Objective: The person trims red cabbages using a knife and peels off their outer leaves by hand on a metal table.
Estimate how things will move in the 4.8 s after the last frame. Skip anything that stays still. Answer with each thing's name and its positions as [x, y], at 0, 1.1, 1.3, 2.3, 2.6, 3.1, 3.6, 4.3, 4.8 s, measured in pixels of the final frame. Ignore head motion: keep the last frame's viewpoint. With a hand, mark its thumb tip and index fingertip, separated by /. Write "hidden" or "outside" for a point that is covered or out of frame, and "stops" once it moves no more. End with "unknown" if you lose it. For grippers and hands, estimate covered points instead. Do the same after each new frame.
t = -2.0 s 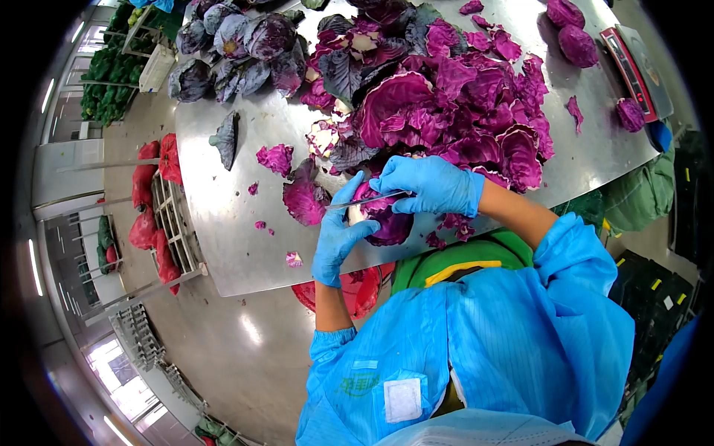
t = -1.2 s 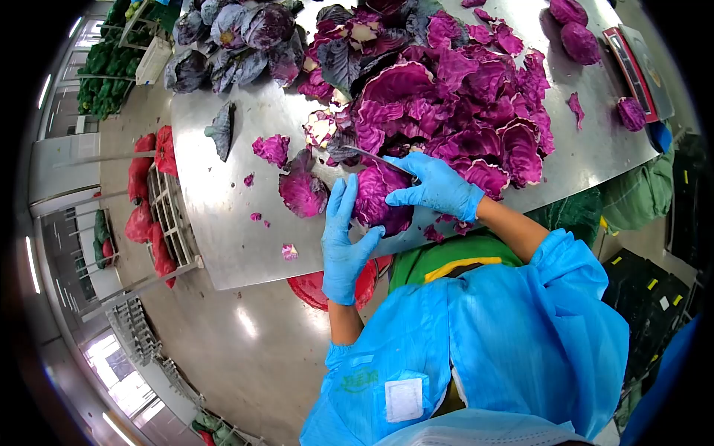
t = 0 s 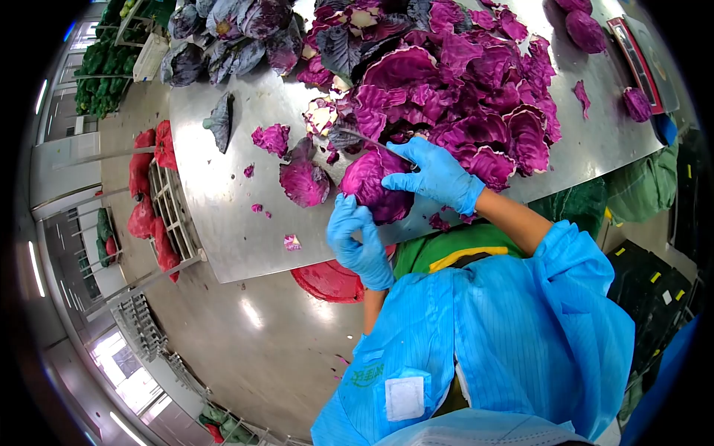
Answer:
red cabbage head: [377, 186] [367, 207] [382, 198] [390, 201] [381, 190] [384, 180] [389, 173] [400, 178] [386, 190]
curved knife: [373, 143] [387, 171] [391, 178] [400, 151] [445, 183] [384, 173] [386, 162] [398, 153] [407, 146]
left hand: [371, 213]/[354, 208] [381, 230]/[324, 202] [403, 216]/[338, 190] [418, 224]/[345, 187] [411, 204]/[331, 179] [415, 192]/[338, 168] [423, 185]/[345, 160] [434, 197]/[362, 158] [411, 210]/[356, 181]
right hand: [387, 189]/[390, 146] [476, 109]/[473, 85] [406, 204]/[401, 158] [409, 171]/[415, 179] [451, 204]/[442, 205] [416, 189]/[427, 186] [424, 179]/[429, 174] [419, 155]/[422, 144] [418, 196]/[419, 178]

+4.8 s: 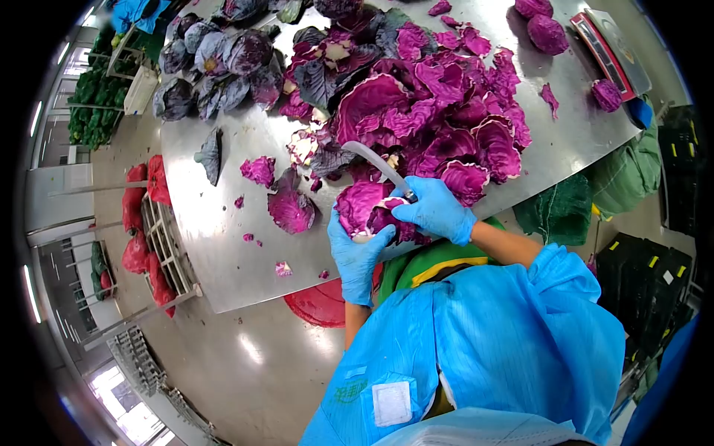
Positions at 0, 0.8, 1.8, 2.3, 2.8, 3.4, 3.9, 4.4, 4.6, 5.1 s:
red cabbage head: [366, 211] [384, 195] [379, 198] [372, 200] [376, 204] [377, 214] [381, 219] [369, 198] [374, 200] [373, 214]
curved knife: [382, 167] [432, 139] [394, 169] [374, 185] [365, 221] [352, 198] [368, 193] [393, 165] [378, 158] [354, 189]
left hand: [391, 227]/[338, 205] [414, 217]/[363, 193] [401, 224]/[351, 184] [381, 228]/[350, 174] [389, 206]/[356, 163] [391, 230]/[355, 182] [384, 245]/[359, 192] [380, 220]/[336, 196] [389, 222]/[346, 186] [390, 229]/[347, 196]
right hand: [395, 212]/[395, 196] [433, 187]/[434, 176] [401, 165]/[388, 152] [395, 186]/[370, 153] [387, 186]/[369, 170] [396, 221]/[353, 184] [407, 207]/[394, 187] [407, 201]/[414, 154] [388, 211]/[389, 174] [380, 192]/[380, 169]

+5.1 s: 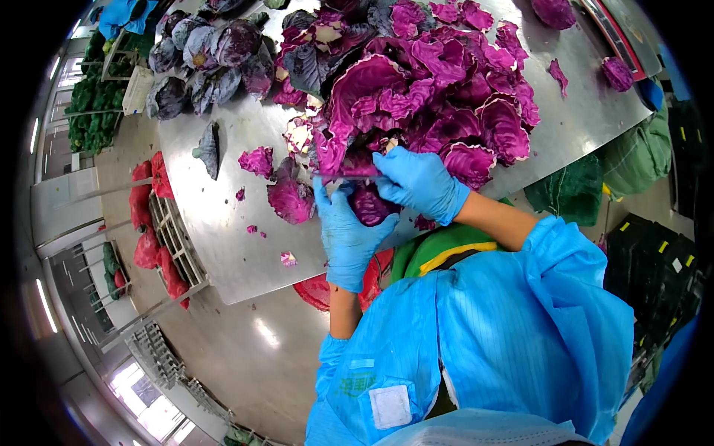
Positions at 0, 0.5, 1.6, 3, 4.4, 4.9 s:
red cabbage head: [374, 203] [358, 212] [354, 212] [393, 221] [390, 243] [391, 243]
curved knife: [351, 178] hidden [371, 160] [359, 172] [358, 190] [365, 151]
large purple cabbage leaf: [348, 159] [429, 77] [453, 71] stops
left hand: [391, 217]/[345, 185] [367, 225]/[322, 202] [377, 225]/[318, 199] [381, 222]/[372, 186] [336, 229]/[377, 210] [336, 232]/[373, 216]
right hand: [379, 181]/[378, 156] [458, 67]/[462, 54] [379, 194]/[380, 171] [381, 194]/[381, 178] [396, 234]/[368, 208] [379, 188]/[373, 183]

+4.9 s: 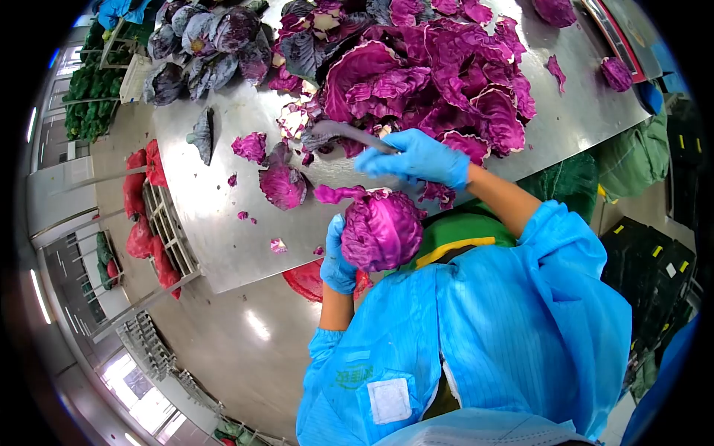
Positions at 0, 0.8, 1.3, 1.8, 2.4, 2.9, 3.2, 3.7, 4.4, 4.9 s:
red cabbage head: [382, 230] [383, 243] [383, 242] [372, 224] [348, 203] [346, 196] [357, 201] [330, 210] [334, 204] [354, 187]
curved knife: [357, 135] [355, 186] [350, 184] [343, 167] [375, 98] [353, 150] [355, 163] [350, 128] hidden hidden
left hand: [326, 217]/[364, 202] [359, 227]/[386, 200] [340, 213]/[379, 205] [349, 212]/[363, 191] [370, 223]/[316, 180] [380, 219]/[304, 179] [389, 217]/[317, 183] [384, 221]/[287, 221] [367, 228]/[295, 197] [331, 237]/[320, 213]
right hand: [371, 172]/[365, 167] [382, 214]/[368, 194] [381, 214]/[379, 200] [371, 208]/[361, 175] [383, 130]/[377, 116] [359, 196]/[357, 162] [374, 188]/[372, 172] [361, 174]/[346, 161] [365, 200]/[350, 160] [386, 152]/[351, 157]

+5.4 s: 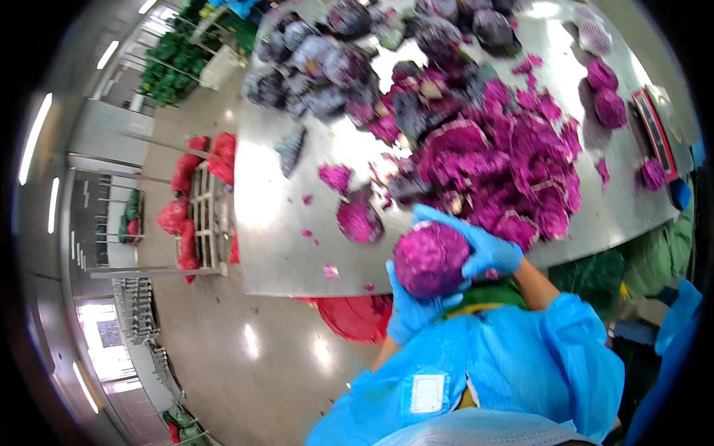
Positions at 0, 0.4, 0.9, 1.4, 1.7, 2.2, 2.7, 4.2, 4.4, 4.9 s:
red cabbage head: [431, 260] [429, 250] [482, 225] [496, 219] [504, 216] [517, 210] [471, 217] [448, 268] [440, 269] [422, 245]
left hand: [381, 262]/[440, 250] [417, 279]/[392, 242] [245, 173]/[230, 174] [253, 135]/[235, 133] [248, 126]/[231, 123] [265, 117]/[250, 114] [363, 229]/[363, 195] [442, 268]/[435, 240] [435, 275]/[427, 238] [440, 269]/[388, 220]
right hand: [467, 272]/[428, 209] [447, 257]/[431, 212] [523, 216]/[478, 203] unknown

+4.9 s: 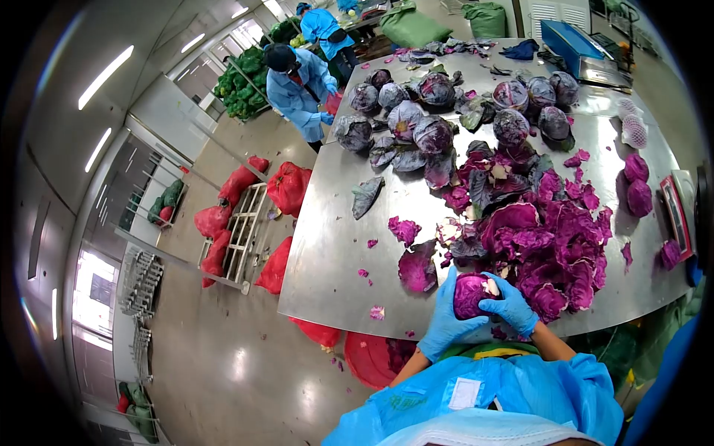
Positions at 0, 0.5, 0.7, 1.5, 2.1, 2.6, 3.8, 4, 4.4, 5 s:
left hand: [486, 319]/[453, 271] [476, 318]/[449, 270] [478, 319]/[449, 273] [486, 307]/[465, 273] [489, 329]/[463, 280] [494, 323]/[475, 285] [460, 306]/[449, 279] [452, 299]/[444, 275] [435, 292]/[437, 276] [426, 290]/[439, 301]
right hand: [479, 305]/[484, 274] [475, 307]/[479, 274] [478, 301]/[483, 271] [475, 299]/[480, 273] [483, 306]/[481, 292] [491, 300]/[489, 285] [491, 297]/[482, 268] [482, 304]/[482, 263] [469, 311]/[498, 250] [462, 335]/[478, 266]

